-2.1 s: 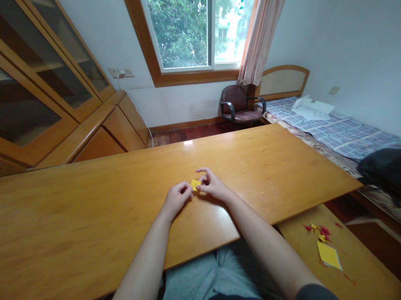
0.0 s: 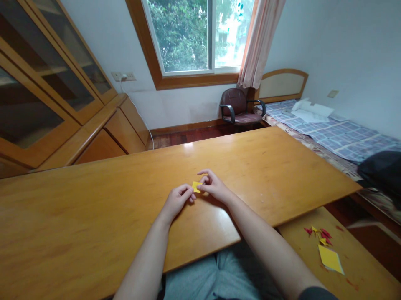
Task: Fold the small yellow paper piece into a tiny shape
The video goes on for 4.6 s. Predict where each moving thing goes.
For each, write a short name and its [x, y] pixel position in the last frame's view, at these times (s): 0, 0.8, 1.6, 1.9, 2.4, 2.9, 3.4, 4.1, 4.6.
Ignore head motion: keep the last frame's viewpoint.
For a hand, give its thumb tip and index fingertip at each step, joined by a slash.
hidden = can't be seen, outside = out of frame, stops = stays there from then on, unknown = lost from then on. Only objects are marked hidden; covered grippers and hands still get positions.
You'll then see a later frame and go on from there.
right hand: [198, 187]/[199, 175] [198, 187]/[199, 175] [197, 188]/[196, 177] [198, 187]/[196, 177] [197, 186]/[197, 177] [197, 187]/[196, 178] [196, 188]/[196, 178] [197, 186]/[196, 179] [195, 189]/[196, 184]

